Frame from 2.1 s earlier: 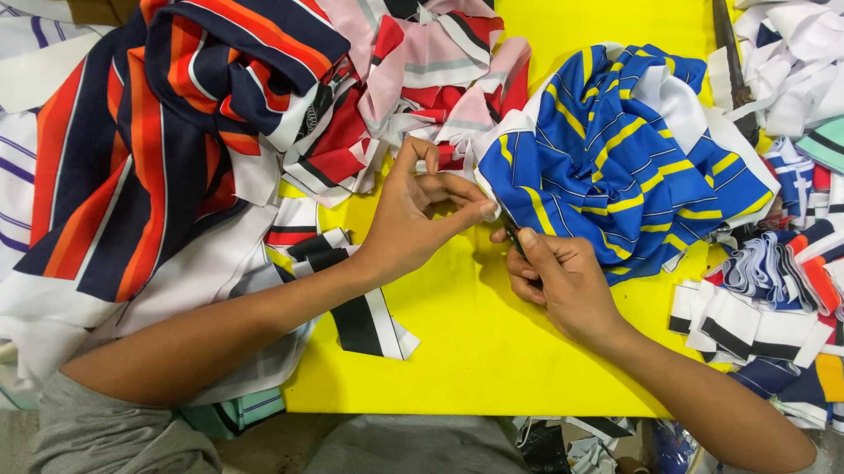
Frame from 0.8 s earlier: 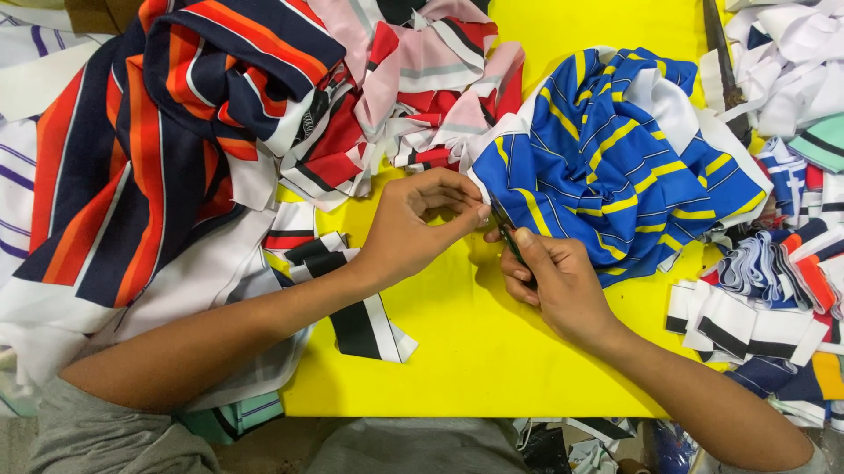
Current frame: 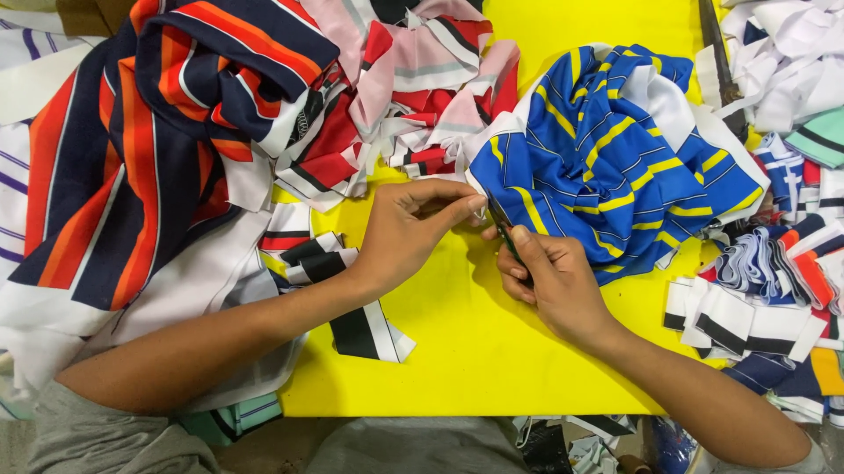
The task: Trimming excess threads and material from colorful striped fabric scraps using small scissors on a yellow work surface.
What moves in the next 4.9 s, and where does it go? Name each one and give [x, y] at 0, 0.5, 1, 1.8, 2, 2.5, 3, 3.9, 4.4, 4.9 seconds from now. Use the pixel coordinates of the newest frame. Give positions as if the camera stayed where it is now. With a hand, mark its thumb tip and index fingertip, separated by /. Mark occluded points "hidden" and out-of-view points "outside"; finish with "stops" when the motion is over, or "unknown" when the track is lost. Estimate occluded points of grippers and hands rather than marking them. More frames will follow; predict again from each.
left hand: [482, 203]/[488, 190] [481, 204]/[487, 193] [481, 207]/[489, 200] [482, 210]/[488, 203] [482, 209]/[487, 202] [483, 213]/[488, 204] [482, 213]/[487, 204] [488, 225]/[491, 216] [489, 226]/[491, 215] [476, 206]/[481, 197]

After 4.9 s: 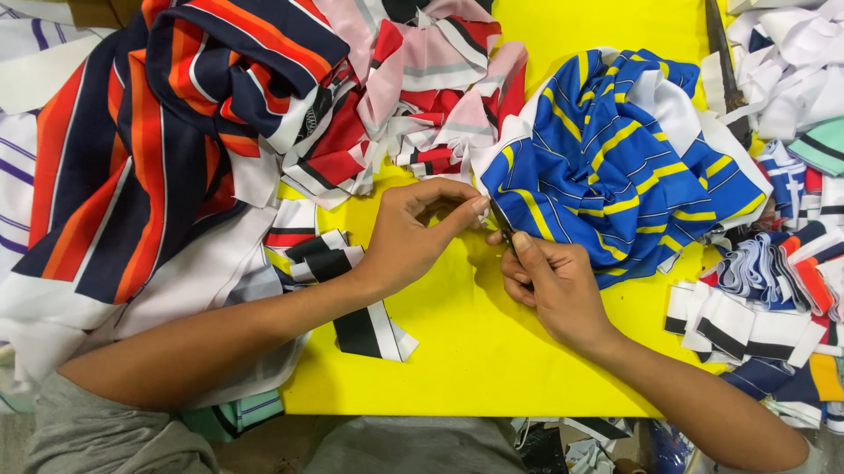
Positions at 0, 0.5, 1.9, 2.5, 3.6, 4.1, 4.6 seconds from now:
left hand: [483, 206]/[488, 197] [485, 208]/[491, 199] [488, 211]/[495, 206] [494, 223]/[497, 214] [486, 211]/[489, 202] [490, 215]/[496, 208] [493, 220]/[494, 211]

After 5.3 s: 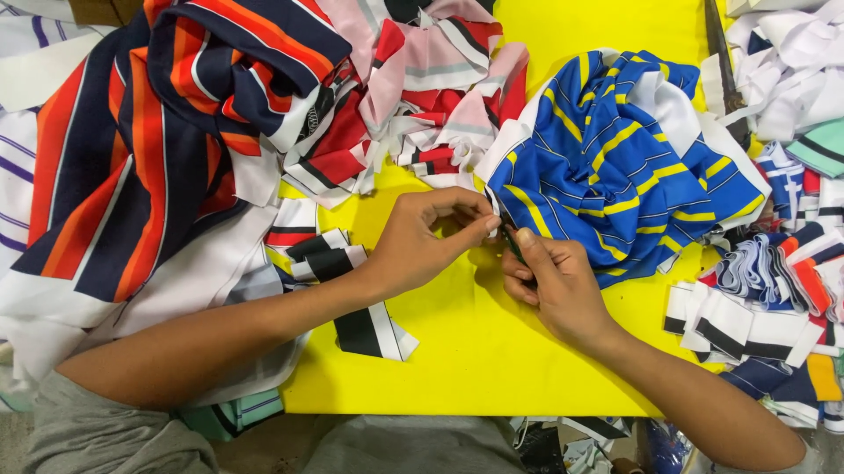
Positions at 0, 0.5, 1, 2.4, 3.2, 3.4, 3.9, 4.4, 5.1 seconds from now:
red and green thread snips: [512, 237] [519, 238] [577, 200] [553, 233] [569, 233] [573, 240] [552, 244] [551, 237] [531, 236]
left hand: [497, 226]/[500, 215] [464, 188]/[465, 189] [464, 197]/[455, 179] [494, 218]/[518, 211] [485, 250]/[512, 235] [489, 255]/[508, 256] [493, 243]/[509, 226] [476, 232]/[495, 226] [485, 249]/[508, 251]
right hand: [522, 226]/[522, 288] [530, 222]/[515, 266] [550, 209]/[540, 195] [508, 264]/[512, 260] [509, 251]/[516, 242] [507, 251]/[516, 244] [497, 262]/[505, 253] [504, 262]/[511, 241] [513, 246]/[516, 273]

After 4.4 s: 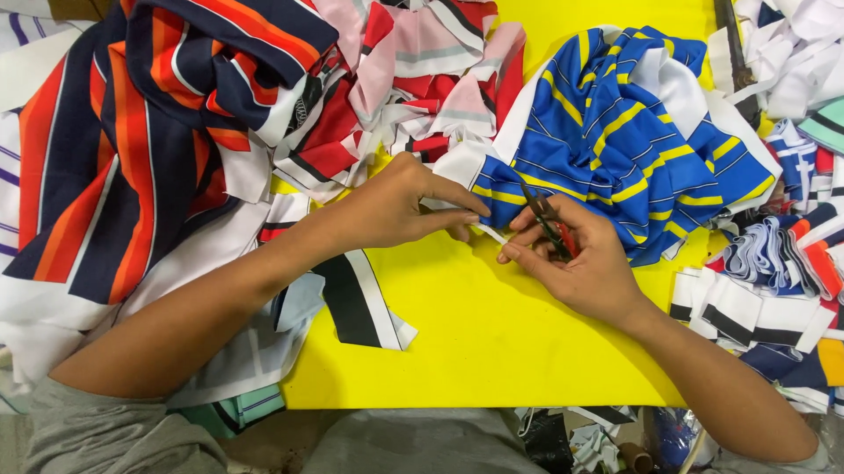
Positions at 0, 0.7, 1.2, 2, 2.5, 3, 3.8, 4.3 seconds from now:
red and green thread snips: [551, 225] [531, 225] [551, 204] [542, 200] [533, 218] [547, 220] [540, 228] [543, 215]
left hand: [473, 222]/[493, 216] [482, 240]/[506, 242] [497, 252]/[510, 233] [480, 204]/[498, 184] [479, 222]/[505, 187] [481, 213]/[505, 190] [481, 228]/[517, 174] [490, 220]/[517, 184]
right hand: [503, 253]/[510, 231] [512, 235]/[516, 264] [523, 211]/[514, 222] [523, 195]/[517, 213] [543, 220]/[513, 231] [511, 226]/[511, 222] [501, 225]/[505, 227] [506, 216]/[513, 223]

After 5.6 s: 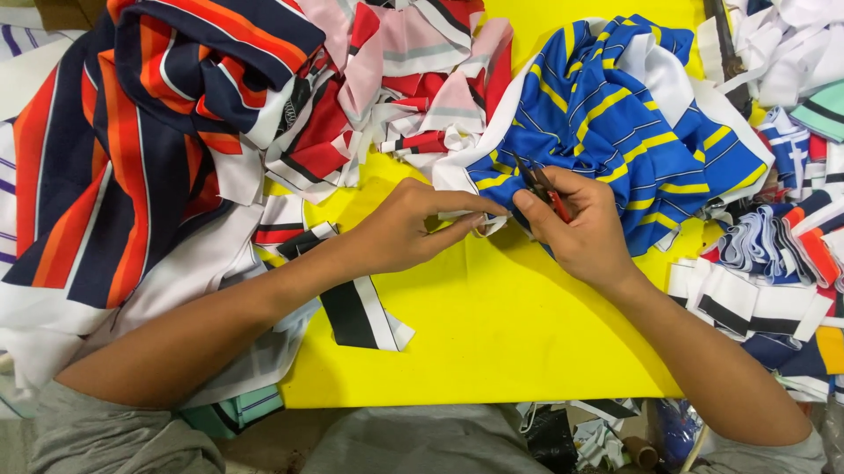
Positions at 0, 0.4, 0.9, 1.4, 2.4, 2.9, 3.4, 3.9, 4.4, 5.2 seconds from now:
blue fabric with yellow stripes: [616, 133] [614, 132] [621, 135] [616, 135] [596, 133] [594, 134] [604, 135] [608, 127] stops
red and green thread snips: [546, 191] [549, 188] [581, 171] [547, 197] [542, 245] [579, 280] [576, 195] [528, 240] [556, 187] [544, 159]
left hand: [480, 216]/[507, 210] [476, 215]/[484, 182] [481, 205]/[502, 135] [487, 222]/[487, 187] [462, 176]/[465, 147] [452, 153]/[452, 134] [454, 159]/[450, 130] [465, 185]/[471, 156] [460, 176]/[470, 133] [469, 215]/[480, 193]
right hand: [515, 192]/[511, 202] [518, 195]/[515, 198] [555, 183]/[544, 181] [511, 217]/[508, 209] [519, 238]/[500, 224] [590, 273]/[551, 281] [538, 215]/[541, 179] [492, 229]/[485, 227] [531, 184]/[491, 180] [523, 162]/[482, 161]

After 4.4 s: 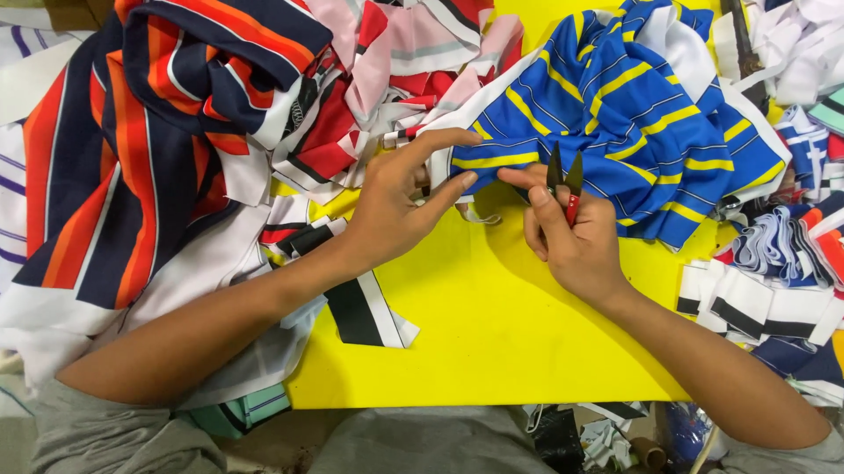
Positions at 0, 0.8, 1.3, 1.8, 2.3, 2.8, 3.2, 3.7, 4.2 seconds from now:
blue fabric with yellow stripes: [622, 126] [620, 123] [619, 127] [612, 130] [609, 129] [600, 124] stops
red and green thread snips: [564, 190] [552, 161] [554, 175] [546, 199] [535, 210] [520, 211] [506, 216] [503, 223] [497, 229]
left hand: [466, 178]/[477, 135] [476, 218]/[487, 196] [462, 210]/[478, 173] [467, 217]/[482, 208] [460, 209]/[477, 186] [458, 206]/[477, 182] [462, 222]/[488, 195] [459, 232]/[484, 210] [458, 235]/[484, 211]
right hand: [539, 187]/[498, 183] [530, 164]/[489, 163] [507, 212]/[496, 189] [493, 217]/[492, 215] [505, 229]/[506, 231] [524, 219]/[512, 186] [509, 228]/[496, 205] [504, 237]/[492, 218] [499, 244]/[489, 224]

